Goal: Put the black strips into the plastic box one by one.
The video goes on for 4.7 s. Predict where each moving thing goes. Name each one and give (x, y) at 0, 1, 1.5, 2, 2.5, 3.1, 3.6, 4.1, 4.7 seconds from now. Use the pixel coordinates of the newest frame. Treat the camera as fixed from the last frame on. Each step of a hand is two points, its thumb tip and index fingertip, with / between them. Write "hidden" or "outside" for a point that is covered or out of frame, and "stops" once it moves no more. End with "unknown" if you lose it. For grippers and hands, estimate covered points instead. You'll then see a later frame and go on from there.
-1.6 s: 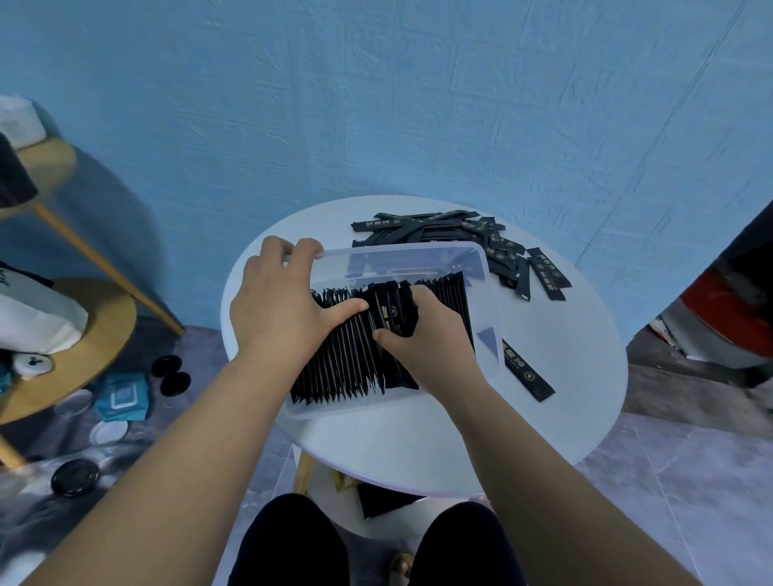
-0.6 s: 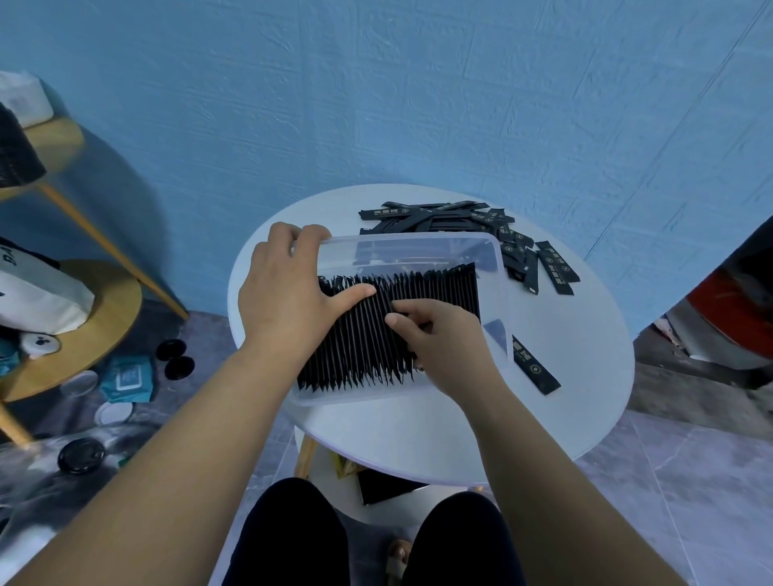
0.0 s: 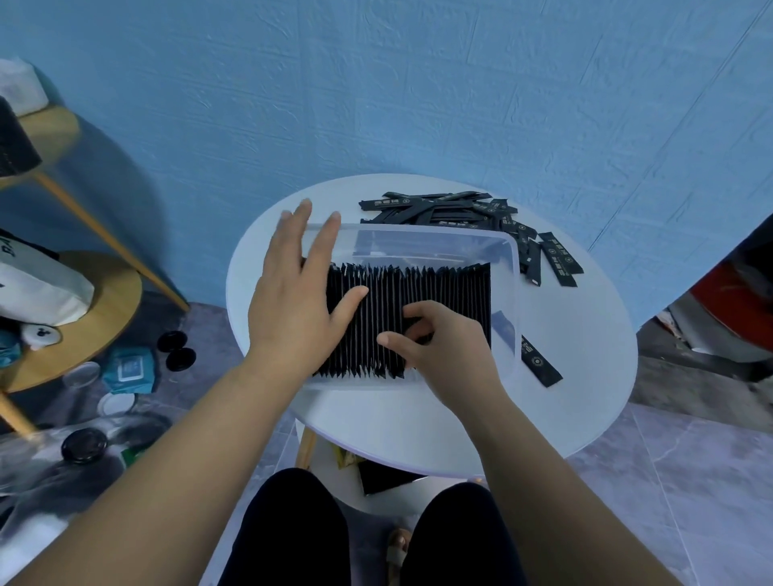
clear plastic box: (405, 304) (399, 284) (385, 278) (364, 273) (325, 271) (315, 266) (325, 257) (333, 259) (342, 261)
black strip with gold print: (539, 360) (539, 360) (539, 360) (515, 341) (486, 290) hidden hidden hidden hidden
bunch of black strips: hidden hidden hidden hidden hidden (463, 265) (501, 298) (528, 326) (503, 290)
left hand: (359, 277)/(327, 215) (398, 365)/(384, 279) (390, 351)/(368, 278) (386, 338)/(352, 273) (357, 335)/(322, 265) (345, 320)/(310, 264) (357, 316)/(328, 255) (368, 321)/(341, 252) (373, 315)/(343, 264)
right hand: (378, 329)/(399, 301) (386, 339)/(387, 300) (377, 328)/(378, 298) (508, 351)/(518, 321) (487, 289)/(493, 270) (433, 286)/(434, 260) (493, 317)/(514, 294) (530, 329)/(526, 316) (488, 284)/(493, 270)

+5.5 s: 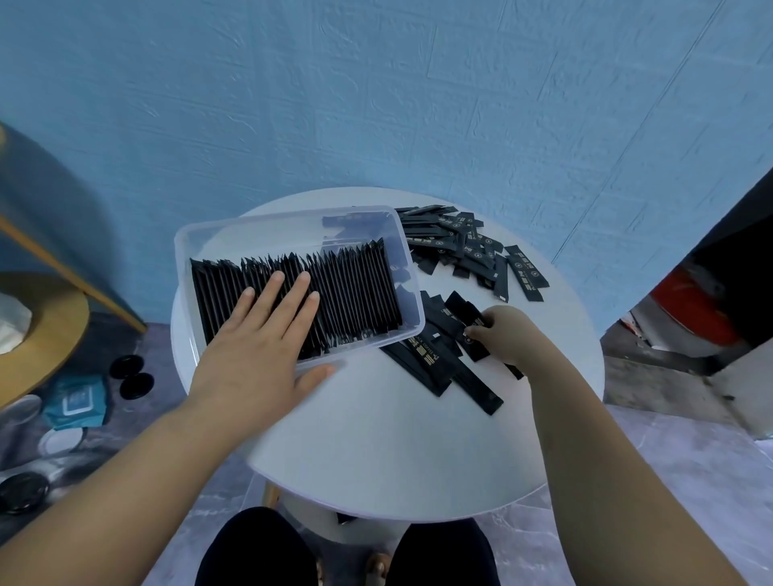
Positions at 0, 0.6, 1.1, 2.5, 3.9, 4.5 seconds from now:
bunch of black strips: (476, 324) (456, 313) (457, 323) (340, 296) (332, 305) hidden
left hand: (334, 346)/(301, 297) (333, 346)/(301, 294) (334, 345)/(298, 304) (338, 354)/(307, 309) (349, 378)/(318, 290) (344, 356)/(328, 268)
right hand: (469, 327)/(489, 338) (442, 314)/(466, 325) (447, 321)/(468, 335) (326, 301)/(340, 307) (320, 319)/(328, 309) (326, 329)/(330, 316)

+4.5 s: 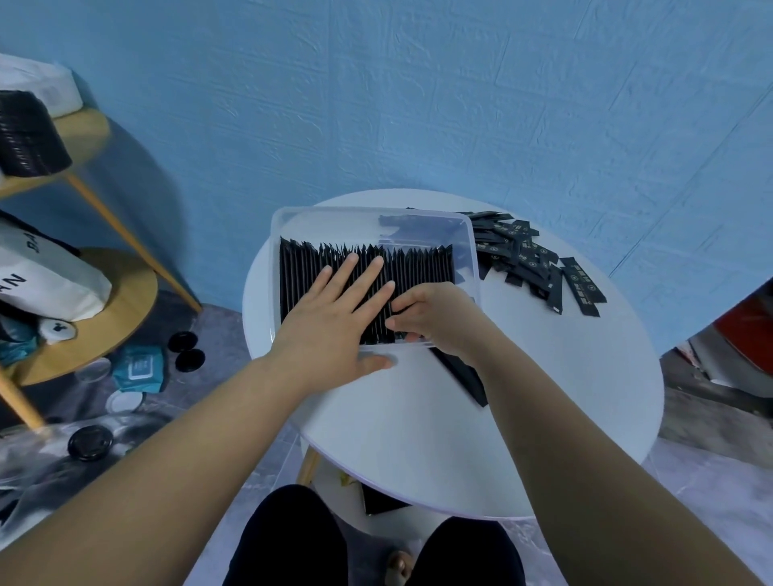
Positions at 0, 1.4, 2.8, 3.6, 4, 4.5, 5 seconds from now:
clear plastic box: (374, 279) (353, 283) stops
bunch of black strips: hidden (498, 347) (447, 218) (408, 271) (396, 279) (402, 283) (399, 288)
left hand: (400, 349)/(393, 264) (379, 350)/(373, 272) (378, 351)/(375, 271) (376, 352)/(375, 272) (374, 354)/(374, 272) (375, 357)/(374, 275) (374, 358)/(379, 278)
right hand: (385, 322)/(388, 310) (499, 349)/(508, 318) (434, 196)/(436, 197) (396, 268)/(401, 268) (384, 288)/(393, 282) (388, 283)/(391, 284) (383, 293)/(391, 286)

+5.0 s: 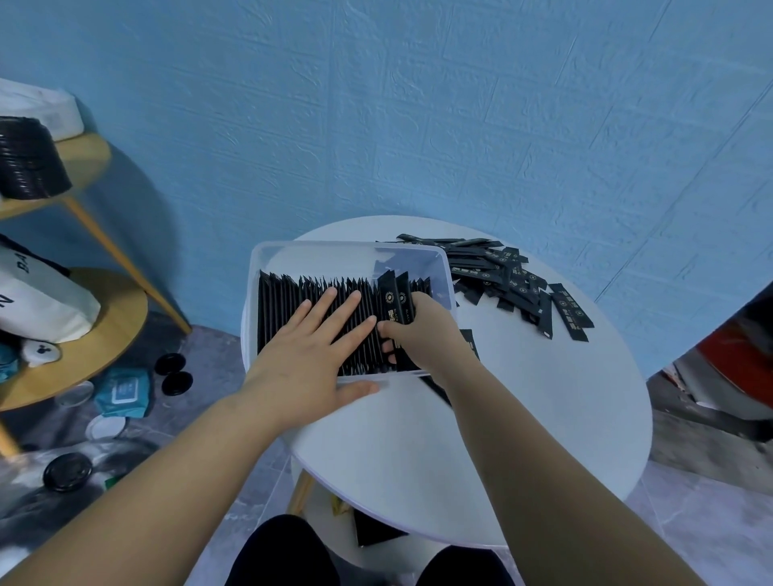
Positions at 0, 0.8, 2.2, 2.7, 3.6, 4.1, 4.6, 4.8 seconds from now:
clear plastic box: (351, 313) (352, 312) (354, 310) (352, 310) (346, 314) (343, 324) (337, 321) (331, 321)
bunch of black strips: (436, 389) (436, 389) (436, 389) (436, 389) (454, 399) (483, 392) (488, 389) (493, 384)
left hand: (376, 385)/(379, 305) (376, 383)/(378, 304) (404, 377)/(391, 287) (401, 372)/(396, 291) (408, 382)/(389, 293) (389, 399)/(385, 307) (394, 386)/(381, 305) (382, 381)/(378, 304)
right hand: (382, 319)/(389, 312) (391, 312)/(385, 316) (384, 337)/(388, 322) (391, 340)/(400, 342) (444, 415)/(441, 371) (459, 412)/(479, 359) (491, 396)/(487, 390) (501, 396)/(506, 403)

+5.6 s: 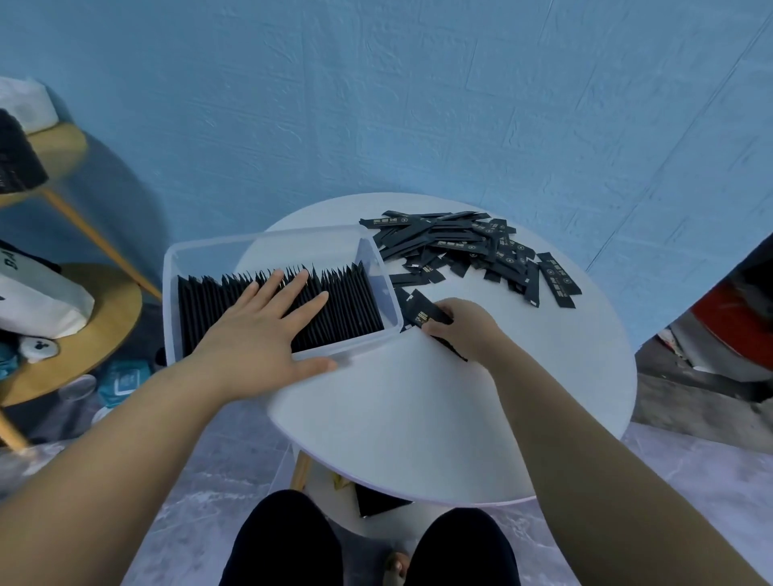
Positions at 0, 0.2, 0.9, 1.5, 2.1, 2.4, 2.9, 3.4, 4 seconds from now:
clear plastic box: (283, 301) (283, 301) (276, 302) (289, 303) (303, 300) (307, 300) (311, 295) (295, 292) (292, 289)
bunch of black strips: (435, 320) (450, 304) (335, 279) (352, 291) (363, 311) hidden hidden hidden hidden
left hand: (334, 363)/(332, 281) (341, 370)/(332, 282) (335, 376)/(334, 282) (345, 372)/(342, 283) (370, 378)/(353, 276) (374, 363)/(362, 269) (378, 360)/(370, 269) (359, 356)/(354, 268) (349, 343)/(337, 283)
right hand: (428, 324)/(436, 330) (442, 303)/(444, 307) (339, 296)/(343, 277) (346, 305)/(355, 282) (363, 330)/(367, 305) (364, 330)/(369, 308) (362, 330)/(370, 311) (391, 286)/(384, 284) (410, 246)/(425, 229)

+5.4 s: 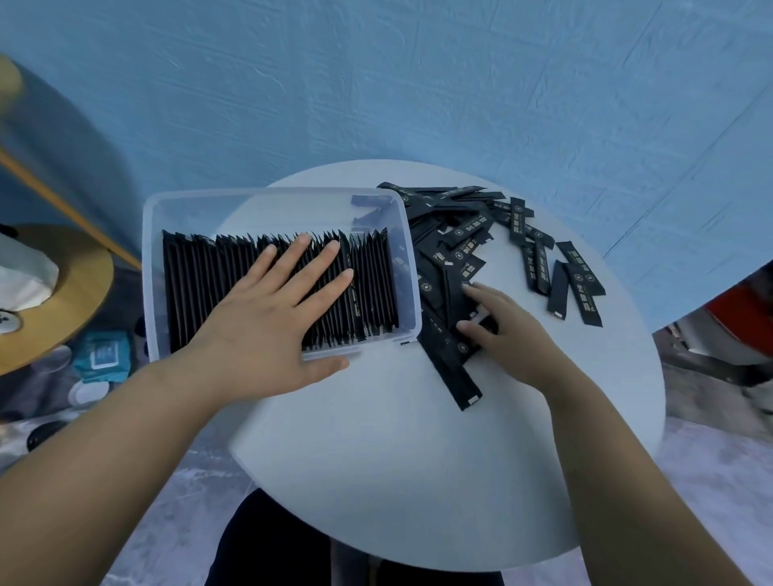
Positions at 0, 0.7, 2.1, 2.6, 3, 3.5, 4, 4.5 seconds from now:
bunch of black strips: (473, 321) (486, 331) (509, 334) (511, 325) (483, 251) (385, 252) (377, 260) (368, 267)
left hand: (349, 349)/(344, 265) (356, 346)/(344, 267) (349, 364)/(350, 260) (358, 365)/(351, 259) (352, 365)/(354, 262) (349, 360)/(352, 253) stops
right hand: (460, 319)/(460, 282) (482, 337)/(494, 310) (488, 331)/(505, 336) (488, 314)/(487, 310) (460, 224)/(449, 222) (354, 256)/(376, 209) (345, 267)/(363, 214) (343, 278)/(362, 233)

